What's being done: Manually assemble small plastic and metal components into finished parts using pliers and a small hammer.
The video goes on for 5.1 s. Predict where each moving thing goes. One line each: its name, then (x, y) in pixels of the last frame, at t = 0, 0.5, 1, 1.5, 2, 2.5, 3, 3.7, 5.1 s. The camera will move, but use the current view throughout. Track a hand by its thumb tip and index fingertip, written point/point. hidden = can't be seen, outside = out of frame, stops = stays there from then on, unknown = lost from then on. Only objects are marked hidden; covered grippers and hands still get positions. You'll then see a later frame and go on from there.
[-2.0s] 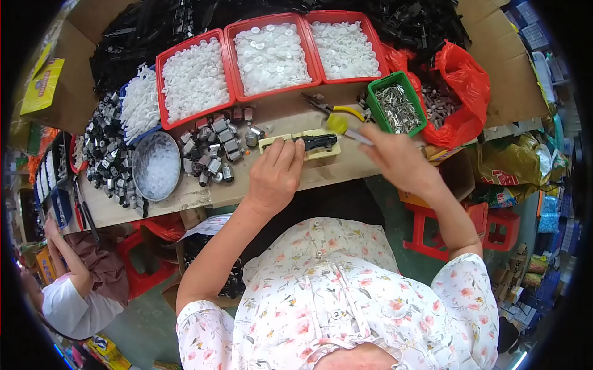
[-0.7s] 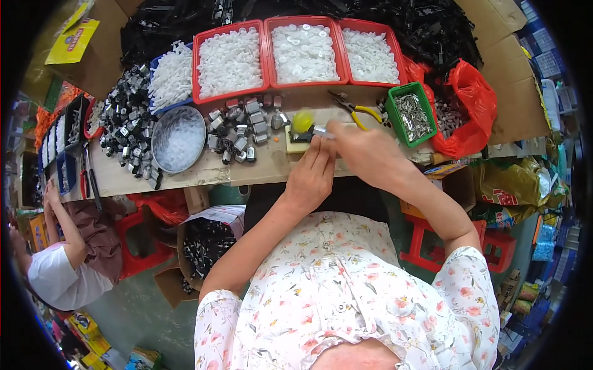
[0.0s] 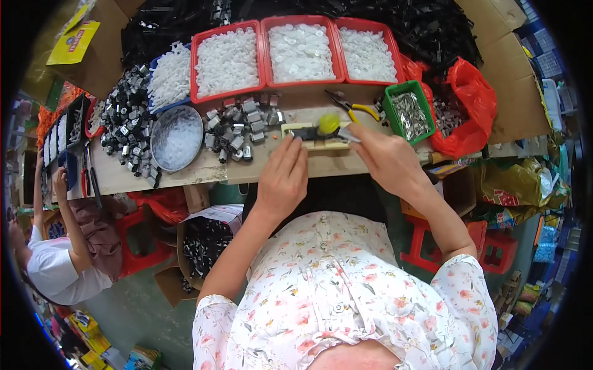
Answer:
small hammer with yellow head and black grip: (361, 142) (375, 153) (396, 92) (401, 73) stops
yellow-handled pliers: (351, 106) (351, 106) (351, 106) (351, 106) (359, 114) (363, 129) (361, 164) (348, 137) (346, 113)
assembled black plastic gearbox: (313, 134) (319, 134) (330, 134) (291, 109) (302, 124) (317, 129) (321, 156) hidden hidden
left hand: (301, 163)/(303, 149) (317, 155)/(319, 135) (321, 143)/(323, 126) (312, 115)/(307, 104) (331, 117)/(310, 125) (332, 128)/(321, 125) (333, 154)/(326, 170) (248, 226)/(241, 239) (233, 10)/(230, 4)
right hand: (357, 147)/(352, 126) (372, 154)/(368, 138) (387, 92)/(389, 83) (366, 116)/(367, 104) (371, 126)/(371, 119) (383, 147)/(369, 131) (374, 174)/(368, 166) (359, 149)/(356, 141) (362, 136)/(355, 116)

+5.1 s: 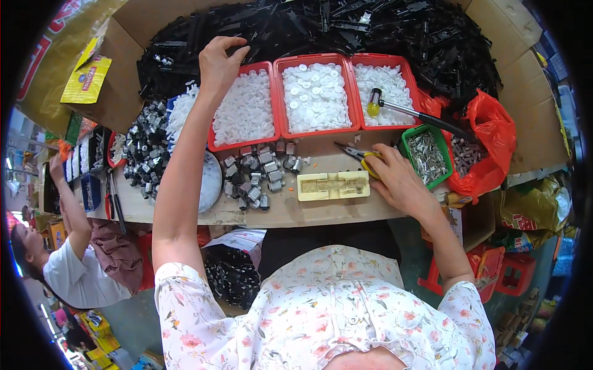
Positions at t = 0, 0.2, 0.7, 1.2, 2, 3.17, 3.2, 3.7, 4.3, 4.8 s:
long black plastic housing: (237, 49) (307, 94) (326, 185) (326, 182) (333, 184) stops
small silver motor: hidden hidden hidden (265, 199) (273, 203) (312, 185) stops
left hand: (246, 48)/(242, 41) (289, 102)/(287, 92) (289, 192)/(287, 178) (255, 212)/(252, 200) (257, 203)/(250, 187) (302, 195)/(302, 182) (304, 195)/(305, 183) (312, 199)/(311, 184) (242, 105)/(242, 96) (245, 92)/(244, 88)
right hand: (378, 180)/(371, 160) (375, 166)/(368, 142) (346, 196)/(338, 188) (347, 197)/(335, 186) (282, 211)/(277, 200) (321, 189)/(320, 175) (322, 189)/(320, 175) (322, 188)/(319, 175) (427, 152)/(429, 147) (427, 149)/(428, 144)

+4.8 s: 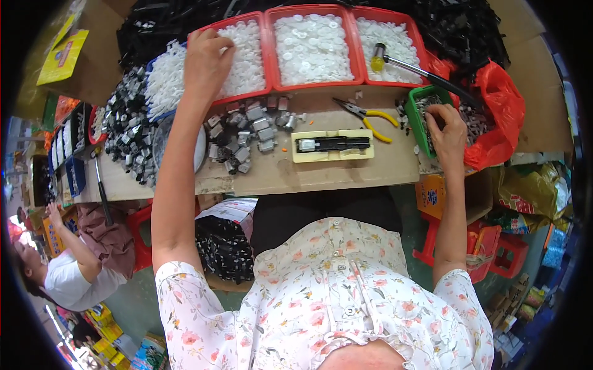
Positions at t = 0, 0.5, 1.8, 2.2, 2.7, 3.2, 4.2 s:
small white plastic gear: (225, 49) (309, 97) (333, 135) (323, 146) stops
thin metal axle pin: (430, 112) (388, 137) (335, 132) (324, 144) (320, 143) hidden hidden
left hand: (230, 48)/(229, 44) (300, 97)/(301, 91) (322, 134)/(321, 127) (326, 158)/(321, 135) (317, 167)/(316, 151) (318, 162)/(318, 148) (303, 67)/(301, 65)
right hand: (432, 113)/(433, 108) (393, 131)/(396, 127) (341, 134)/(343, 124) (331, 147)/(333, 139) (330, 144)/(329, 138) (401, 117)/(400, 109) (434, 115)/(436, 113)

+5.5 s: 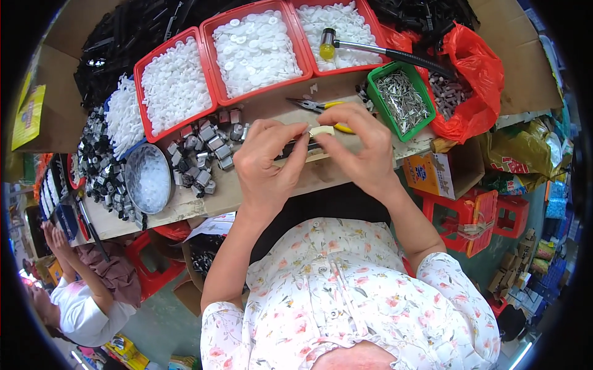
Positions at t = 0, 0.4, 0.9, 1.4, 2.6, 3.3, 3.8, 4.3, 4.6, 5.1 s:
flat white plastic gear: (309, 132) (291, 146) (284, 150) (285, 152) hidden (283, 151) stops
thin metal axle pin: (314, 132) (295, 143) (285, 144) hidden hidden hidden hidden hidden hidden hidden
small white plastic cam gear: hidden hidden hidden hidden hidden hidden hidden (338, 63) (344, 80) (329, 98)
thin metal axle pin: hidden hidden hidden hidden hidden hidden (397, 97) (372, 80) (358, 78) (336, 94)
left hand: (301, 139)/(303, 126) (290, 158)/(289, 140) (284, 163)/(279, 145) (287, 162)/(286, 141) (291, 163)/(285, 140) (313, 72)/(314, 64) (333, 55)/(336, 58) (335, 63)/(336, 58) (341, 82)/(339, 79) (320, 96)/(322, 100)
right hand: (321, 135)/(323, 122) (305, 147)/(305, 139) (299, 153)/(297, 146) (300, 156)/(296, 147) (304, 157)/(295, 147) (398, 99)/(400, 95) (402, 99)/(403, 96) (379, 88)/(374, 77) (364, 86)/(360, 72) (346, 101)/(340, 87)

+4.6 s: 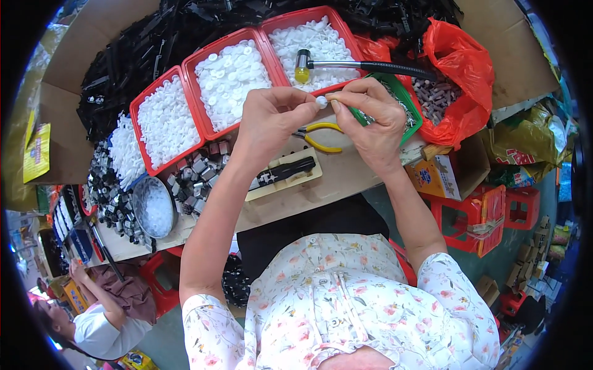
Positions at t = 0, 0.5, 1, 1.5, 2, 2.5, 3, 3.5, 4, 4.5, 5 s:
small white plastic cam gear: (321, 102) (301, 125) (309, 148) (286, 159) (279, 168) (277, 170) stops
thin metal axle pin: (329, 100) (310, 119) (312, 150) (292, 155) (285, 165) (281, 166) (276, 168) (273, 168) hidden hidden hidden
left hand: (315, 105)/(315, 101) (294, 124)/(298, 127) (303, 159)/(305, 136) (298, 169)/(294, 143) (291, 177)/(286, 152) (273, 188)/(259, 167) (287, 193)/(283, 180) (281, 192)/(281, 179) (277, 189)/(278, 179) (267, 194)/(261, 176) (118, 127)/(116, 124)
right hand: (337, 107)/(330, 94) (320, 124)/(311, 112) (318, 152)/(318, 142) (302, 159)/(300, 151) (296, 169)/(291, 158) (291, 171)/(287, 163) (290, 171)/(288, 166) (294, 174)/(282, 167) (321, 157)/(310, 148) (429, 98)/(429, 84) (438, 102)/(433, 83)

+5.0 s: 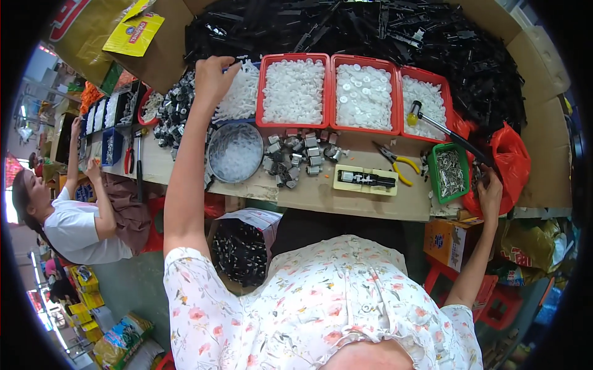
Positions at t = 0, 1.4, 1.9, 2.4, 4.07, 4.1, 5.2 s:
white plastic plunger rod: (240, 63) (242, 148) (352, 161) (363, 167) (366, 175) (366, 176) (372, 178)
gray plastic nozzle tube: hidden (492, 189) (404, 172) (393, 172) (386, 180) stops
left hand: (237, 64)/(233, 61) (241, 152)/(237, 149) (339, 163)/(340, 152) (355, 173)/(355, 162) (361, 181)/(362, 168) (359, 180)/(361, 167) (369, 183)/(373, 177)
right hand: (482, 184)/(485, 168) (486, 191)/(492, 179) (402, 176)/(408, 165) (392, 177)/(398, 165) (392, 194)/(395, 176) (394, 193)/(397, 175) (390, 192)/(396, 181)

